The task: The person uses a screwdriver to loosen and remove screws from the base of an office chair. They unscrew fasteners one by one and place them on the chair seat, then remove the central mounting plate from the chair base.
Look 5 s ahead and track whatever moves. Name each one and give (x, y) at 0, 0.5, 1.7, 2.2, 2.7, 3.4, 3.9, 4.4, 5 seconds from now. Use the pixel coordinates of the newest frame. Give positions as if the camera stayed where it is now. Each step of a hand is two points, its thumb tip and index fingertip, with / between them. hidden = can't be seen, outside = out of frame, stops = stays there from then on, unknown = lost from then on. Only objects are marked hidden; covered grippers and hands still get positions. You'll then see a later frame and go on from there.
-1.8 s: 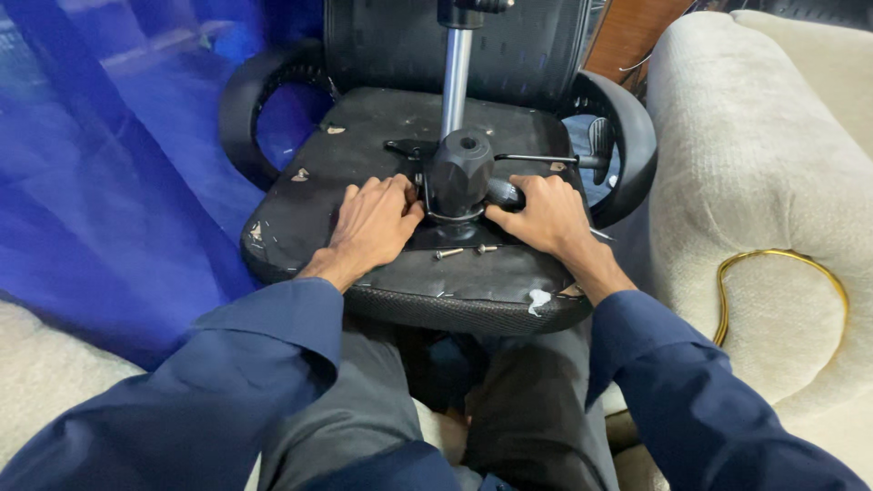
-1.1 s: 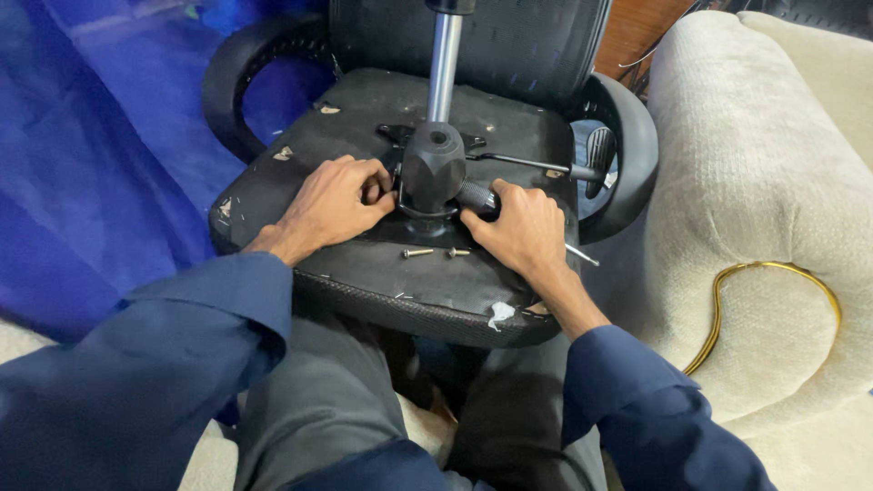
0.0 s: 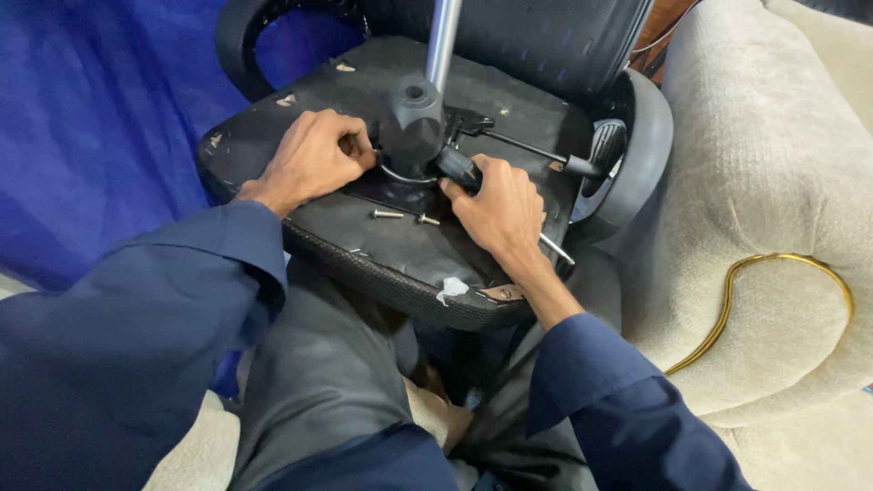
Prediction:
black-handled screwdriver: (488, 192) (504, 191) (519, 177) (523, 176) (541, 159) (529, 164) (530, 157) (528, 155) (526, 164)
black chair mounting plate with knob and chrome cylinder: (415, 134) (428, 134) (449, 151) stops
left hand: (367, 156)/(363, 152) (381, 163)/(376, 157) (402, 176)/(387, 178) (404, 182)/(386, 191) (410, 174)/(398, 177) (495, 254)/(485, 226) (504, 251)/(510, 227) (504, 247)/(509, 231) (408, 169)/(391, 140)
right hand: (444, 183)/(467, 168) (461, 182)/(478, 166) (481, 179)/(493, 170) (485, 181)/(491, 172) (537, 102)/(526, 117) (549, 97)/(519, 103) (559, 89)/(525, 90) (558, 93)/(519, 95) (503, 137)/(508, 128)

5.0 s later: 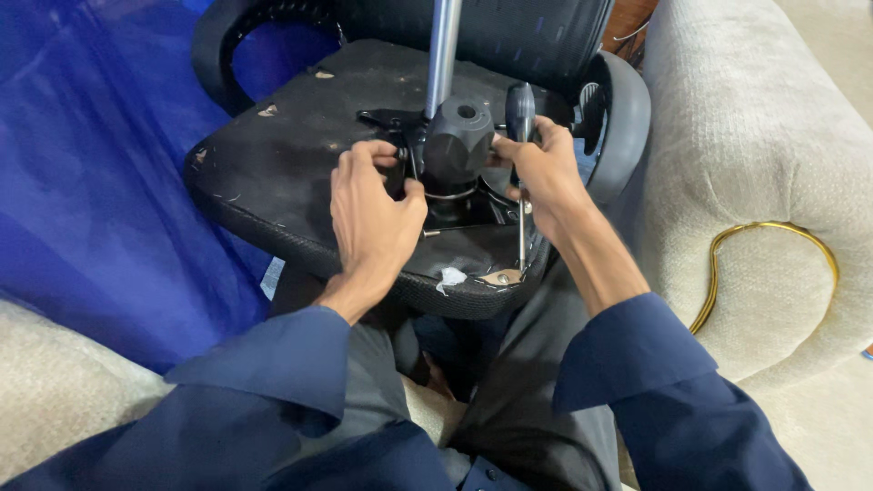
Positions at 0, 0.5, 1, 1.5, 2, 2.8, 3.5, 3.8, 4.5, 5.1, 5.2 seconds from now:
black-handled screwdriver: (522, 164) (522, 186) (528, 190) (541, 156) (543, 152) (542, 151) (545, 151) (545, 151) (550, 147) (535, 146) (536, 147)
left hand: (410, 176)/(391, 149) (404, 183)/(401, 168) (408, 190)/(403, 174) (497, 238)/(499, 218) (525, 243)/(526, 223) (526, 245)/(529, 224) (529, 230)/(538, 229) (529, 230)/(539, 229) (534, 240)/(513, 234) (527, 216)/(539, 216) (524, 217)/(540, 218)
right hand: (498, 138)/(502, 130) (501, 160)/(498, 163) (513, 164)/(505, 164) (553, 90)/(540, 111) (560, 88)/(534, 90) (533, 142)/(539, 117) (543, 147)/(526, 129) (527, 161)/(545, 131) (533, 161)/(534, 132) (539, 152)/(542, 121) (546, 152)/(553, 122)

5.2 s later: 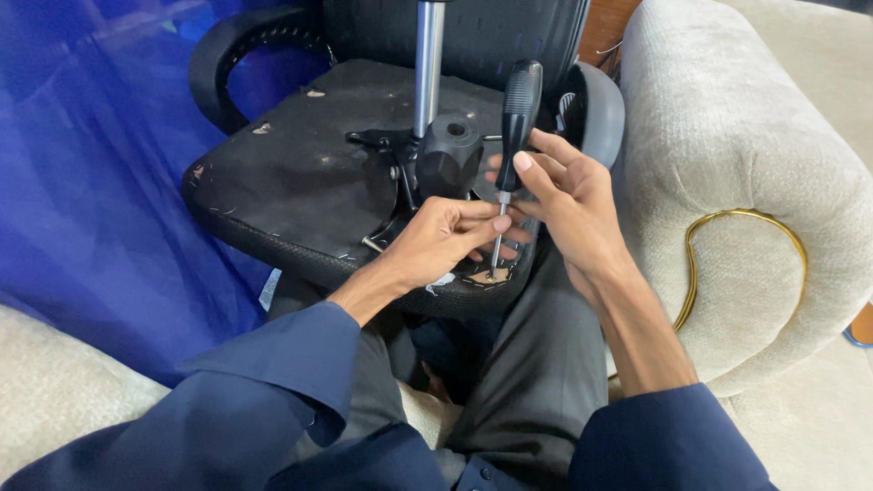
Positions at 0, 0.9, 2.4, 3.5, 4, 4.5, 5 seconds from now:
left hand: (505, 221)/(522, 221) (507, 225)/(518, 216) (508, 222)/(518, 218) (514, 230)/(512, 223) (510, 211)/(527, 208) (517, 232)/(501, 225) (504, 217)/(515, 214)
right hand: (521, 158)/(529, 130) (527, 144)/(502, 136) (515, 149)/(499, 143) (508, 153)/(504, 144) (527, 149)/(496, 148) (502, 161)/(501, 146) (536, 145)/(497, 149)

